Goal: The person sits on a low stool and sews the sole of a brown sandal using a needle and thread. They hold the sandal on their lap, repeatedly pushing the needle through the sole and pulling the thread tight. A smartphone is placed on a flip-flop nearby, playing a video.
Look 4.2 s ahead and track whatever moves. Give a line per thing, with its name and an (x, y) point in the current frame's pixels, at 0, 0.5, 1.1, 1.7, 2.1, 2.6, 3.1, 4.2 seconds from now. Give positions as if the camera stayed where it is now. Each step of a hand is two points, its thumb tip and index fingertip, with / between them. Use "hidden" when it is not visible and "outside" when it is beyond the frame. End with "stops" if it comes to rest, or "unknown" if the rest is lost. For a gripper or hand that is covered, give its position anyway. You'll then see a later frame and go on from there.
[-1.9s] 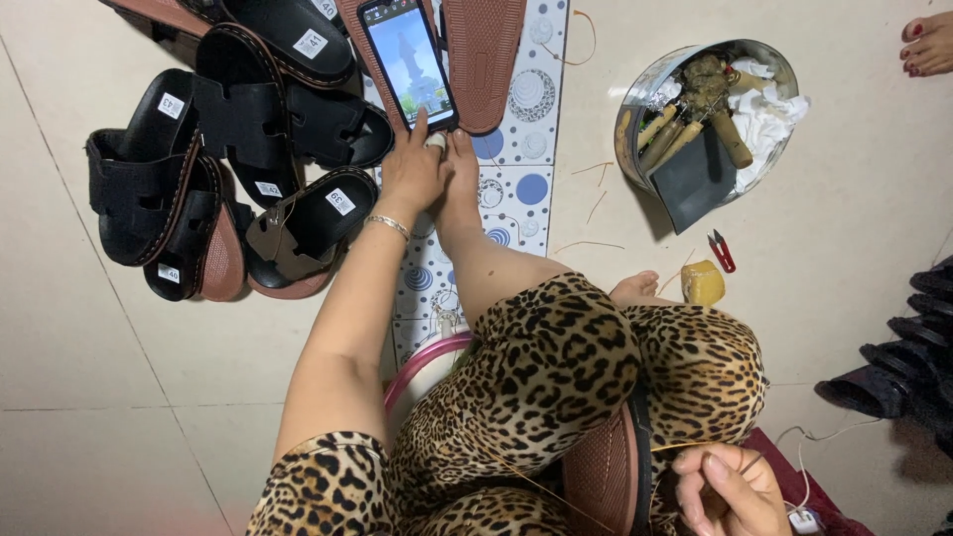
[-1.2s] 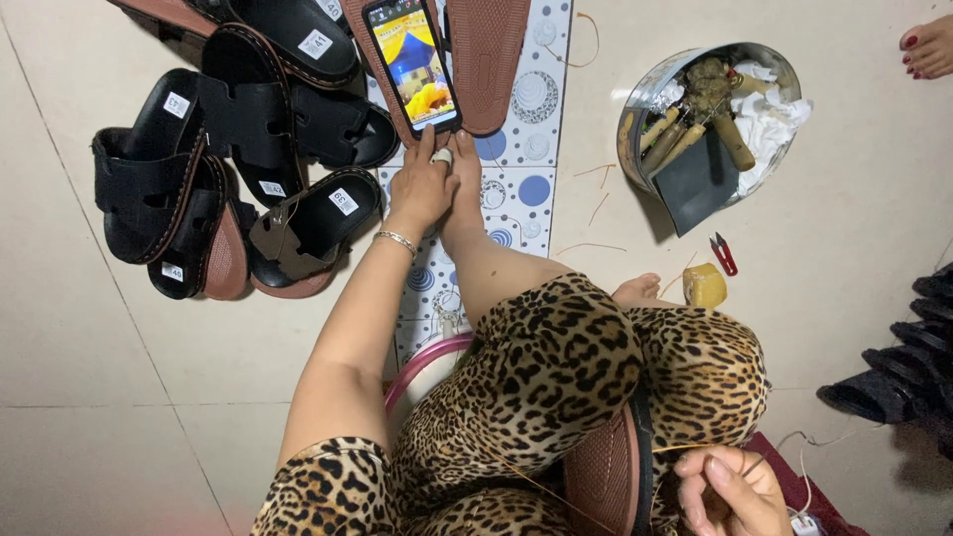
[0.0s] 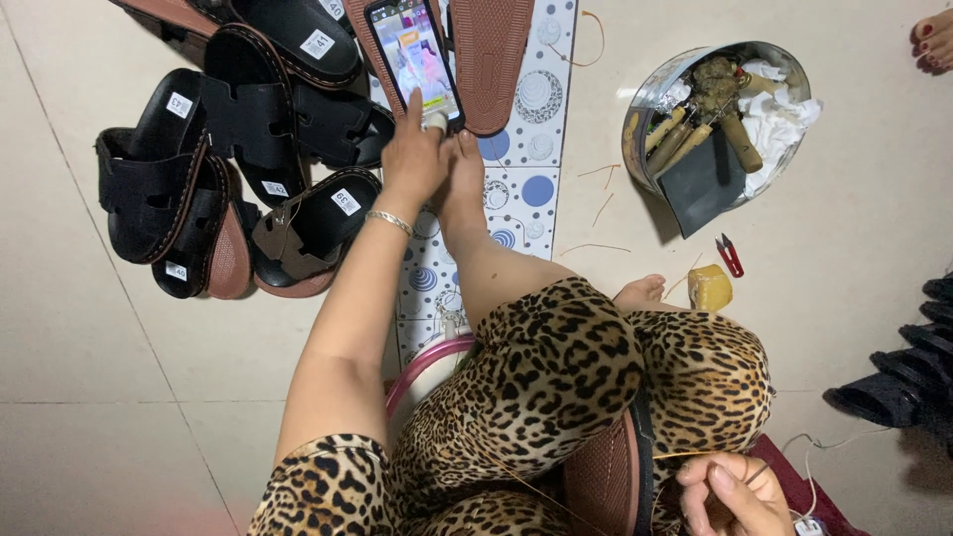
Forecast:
orange thread: (679, 454) (677, 454) (677, 454) (680, 456) (679, 456) (677, 456) (666, 482) hidden
left hand: (453, 141)/(436, 145) (461, 160)/(448, 151) (463, 171)/(451, 166) (455, 131)/(442, 116) (462, 174)/(453, 142) (465, 169)/(454, 157) (481, 206)/(463, 183) outside
right hand: (716, 466)/(682, 469) (715, 466)/(679, 472) (715, 470)/(679, 477) (718, 471)/(681, 476) (717, 471)/(681, 479) (717, 473)/(680, 481) (722, 470)/(683, 465) outside

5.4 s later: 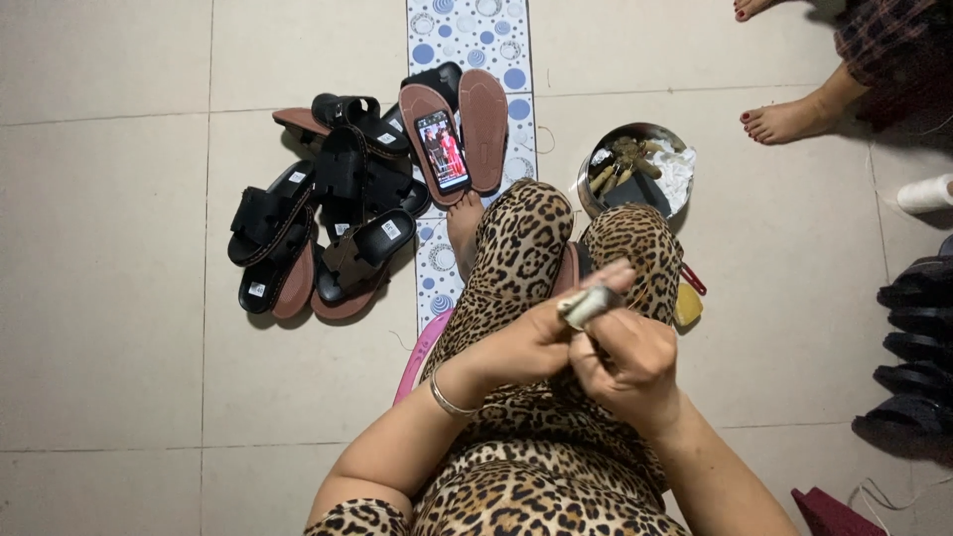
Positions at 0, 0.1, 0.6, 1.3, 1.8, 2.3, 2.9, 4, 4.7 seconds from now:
black sandal with brown sole: (569, 271) (569, 271) (570, 294) (574, 309) stops
sewing awl: hidden hidden (672, 335) (654, 360) (627, 357) (610, 344) (734, 397) (608, 364) (686, 358)
orange thread: hidden hidden (625, 315) (566, 356) (566, 356) (568, 329) (638, 360) (577, 364) (586, 352)
left hand: (595, 345)/(625, 270) (606, 330)/(626, 276) (602, 342)/(561, 242) (570, 373)/(564, 285) (574, 361)/(580, 276) (549, 342)/(557, 326) (558, 310)/(557, 290) (581, 418)/(553, 414) (557, 337)/(569, 352)
right hand: (585, 327)/(588, 348) (601, 343)/(602, 362) (638, 317)/(644, 293) (642, 358)/(627, 320) (627, 374)/(591, 353) (602, 356)/(601, 336) (725, 414)/(701, 366) (603, 364)/(583, 351) (661, 336)/(658, 316)

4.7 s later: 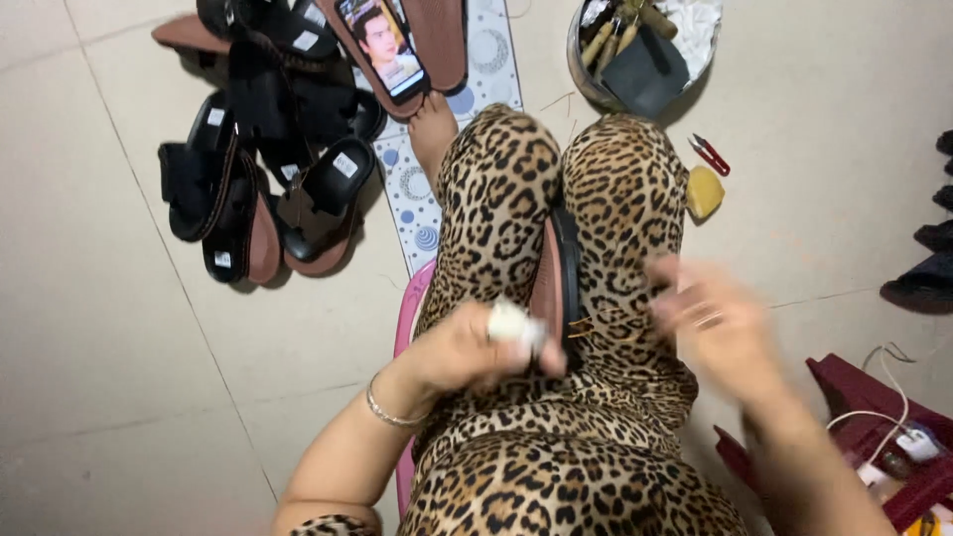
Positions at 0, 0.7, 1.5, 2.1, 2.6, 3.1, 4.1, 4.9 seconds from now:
black sandal with brown sole: (557, 290) (557, 290) (566, 276) (563, 279) (551, 263) (551, 263) (551, 263) (558, 267)
sewing awl: (703, 317) (718, 237) (640, 324) (604, 318) (693, 336) (593, 349) hidden (626, 298)
orange thread: (582, 328) (611, 306) (611, 243) (559, 305) (620, 318) (533, 295) (543, 275) (624, 217)
left hand: (540, 352)/(557, 362) (353, 166)/(383, 194) (575, 346)/(565, 255) (532, 329)/(548, 315) (576, 329)/(547, 340) (577, 405)/(555, 408) (346, 115)/(386, 118) (553, 326)/(550, 224)
right hand: (673, 290)/(670, 266) (693, 241)/(695, 266) (653, 355)/(593, 322) (598, 325)/(596, 303) (687, 357)/(668, 309) (575, 346)/(558, 329) (601, 272)/(593, 315) (634, 316)/(581, 294)

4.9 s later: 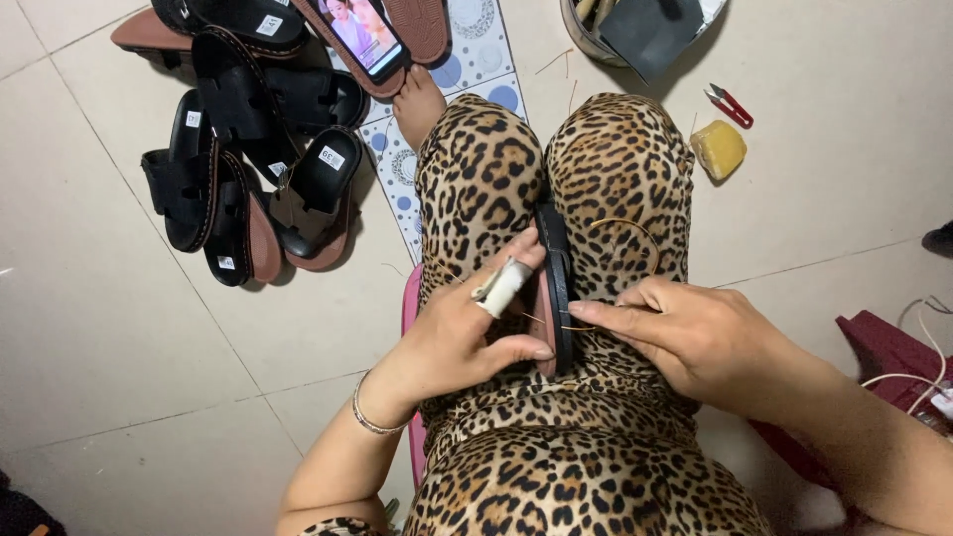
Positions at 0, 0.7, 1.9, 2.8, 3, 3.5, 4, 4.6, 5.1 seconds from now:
black sandal with brown sole: (551, 292) (560, 281) (548, 288) (548, 288) (548, 288) (548, 288) (548, 288) (518, 276) (548, 306)
sewing awl: (631, 311) (601, 302) (676, 345) (921, 174) (774, 275) (641, 348) (731, 228) (647, 351) (640, 352)
orange thread: (622, 232) (546, 298) (583, 321) (598, 321) (594, 327) (564, 313) (606, 274) (537, 346) (560, 354)
left hand: (550, 355)/(539, 245) (502, 351)/(513, 335) (614, 408)/(568, 417) (508, 314)/(499, 303) (513, 357)/(524, 381) (357, 147)/(386, 130) (331, 176)/(353, 202) (497, 356)/(475, 371) (445, 346)/(458, 342)
right hand: (641, 329)/(581, 309) (588, 314)/(583, 289) (632, 366)/(622, 336) (870, 147)/(873, 142) (739, 251)/(735, 228) (600, 345)/(585, 356) (687, 227)/(677, 213) (605, 342)/(589, 313) (628, 365)/(604, 319)

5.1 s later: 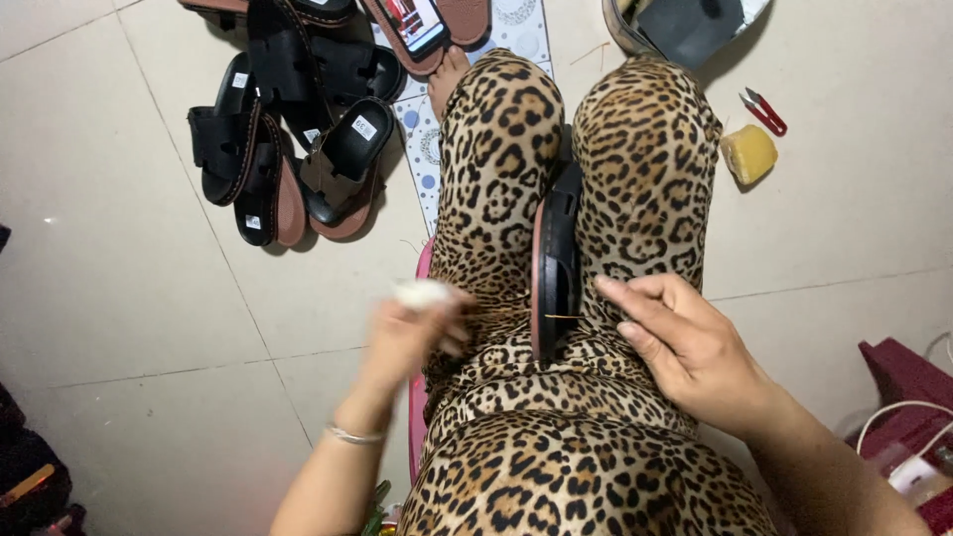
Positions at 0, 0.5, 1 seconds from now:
sewing awl: (643, 317) (620, 315) (566, 305)
orange thread: (563, 316) (527, 306) (518, 304)
left hand: (451, 301)/(464, 301) (530, 338)/(527, 244) (531, 321)/(517, 268)
right hand: (629, 332)/(610, 281) (626, 334)/(571, 309) (558, 310)/(561, 308)

